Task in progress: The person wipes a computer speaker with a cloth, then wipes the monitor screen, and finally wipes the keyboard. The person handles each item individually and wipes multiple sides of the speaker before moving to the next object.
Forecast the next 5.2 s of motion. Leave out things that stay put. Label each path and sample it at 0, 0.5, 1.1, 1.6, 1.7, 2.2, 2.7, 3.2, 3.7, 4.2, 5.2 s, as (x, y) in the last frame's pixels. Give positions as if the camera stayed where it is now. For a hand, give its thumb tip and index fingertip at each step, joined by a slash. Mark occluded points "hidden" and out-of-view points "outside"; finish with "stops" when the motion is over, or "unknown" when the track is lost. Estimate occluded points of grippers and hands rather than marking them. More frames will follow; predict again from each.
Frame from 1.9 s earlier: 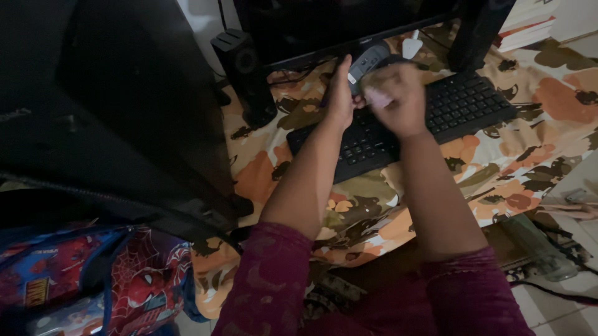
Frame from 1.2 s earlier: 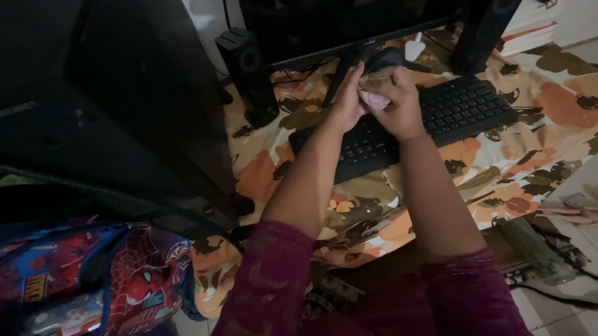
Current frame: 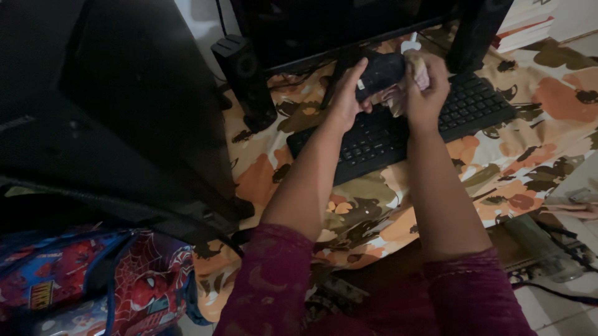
black computer mouse: (379, 75) (368, 63) (364, 69) (359, 64) (359, 67) (364, 77) (358, 71) (369, 73) (375, 70) (390, 78) (381, 79)
small crumpled cloth: (414, 77) (398, 88) (389, 89) (374, 92) (386, 88) (380, 94) (370, 104) (392, 88) (393, 92) (403, 91) (428, 70)
left hand: (363, 60)/(370, 70) (367, 64)/(357, 60) (351, 56)/(367, 56) (338, 56)/(368, 54) (340, 57)/(363, 55) (353, 59)/(362, 58) (340, 58)/(346, 60) (353, 61)/(355, 58) (360, 62)/(356, 57) (385, 110)/(377, 92) (353, 141)/(339, 110)
right hand: (408, 69)/(413, 57) (390, 88)/(392, 69) (384, 86)/(380, 72) (368, 94)/(365, 79) (379, 88)/(378, 70) (378, 91)/(375, 76) (363, 99)/(361, 88) (384, 78)/(392, 66) (371, 93)/(379, 73) (388, 80)/(406, 90) (420, 60)/(439, 63)

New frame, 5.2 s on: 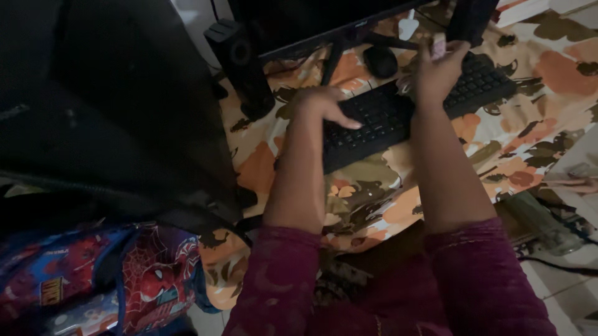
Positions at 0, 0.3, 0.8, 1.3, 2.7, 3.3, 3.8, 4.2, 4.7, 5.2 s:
small crumpled cloth: (432, 54) (448, 58) (455, 47) (361, 68) (473, 45) (507, 50) (432, 39) (471, 42) (464, 46) (477, 38)
black keyboard: (400, 111) (405, 118) (405, 79) (399, 82) (397, 80) (398, 82) (393, 82) (402, 82) (428, 79) (431, 71)
left hand: (355, 131)/(341, 99) (355, 128)/(337, 102) (346, 96)/(334, 64) (328, 50)/(320, 70) (319, 44)/(316, 66) (319, 44)/(315, 63) (318, 44)/(316, 64) (326, 45)/(323, 63) (360, 84)/(355, 56) (336, 68)/(336, 55)
right hand: (423, 43)/(443, 46) (436, 45)/(455, 49) (442, 45)/(464, 32) (360, 85)/(357, 67) (457, 58)/(465, 32) (489, 53)/(499, 35) (436, 67)/(429, 41) (459, 63)/(465, 39) (449, 55)/(454, 35) (463, 52)/(474, 27)

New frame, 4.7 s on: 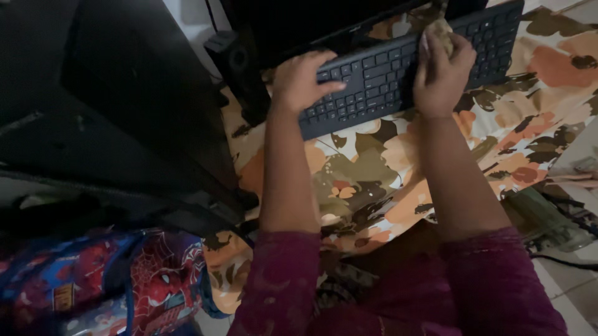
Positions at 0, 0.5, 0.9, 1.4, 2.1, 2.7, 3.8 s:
small crumpled cloth: (437, 38) (451, 30) (353, 66) (374, 52) (410, 44) (409, 55) (394, 100)
black keyboard: (404, 73) (407, 63) (402, 56) (402, 56) (401, 56) (397, 79) (403, 115)
left hand: (341, 83)/(334, 56) (317, 69)/(317, 56) (313, 55)/(308, 44) (319, 84)/(319, 49) (320, 67)/(323, 47) (318, 89)/(330, 66) (340, 92)/(327, 86)
right hand: (424, 48)/(427, 29) (438, 44)/(446, 20) (366, 80)/(352, 70) (378, 77)/(369, 55) (401, 73)/(404, 44) (401, 74)/(403, 50) (394, 119)/(391, 98)

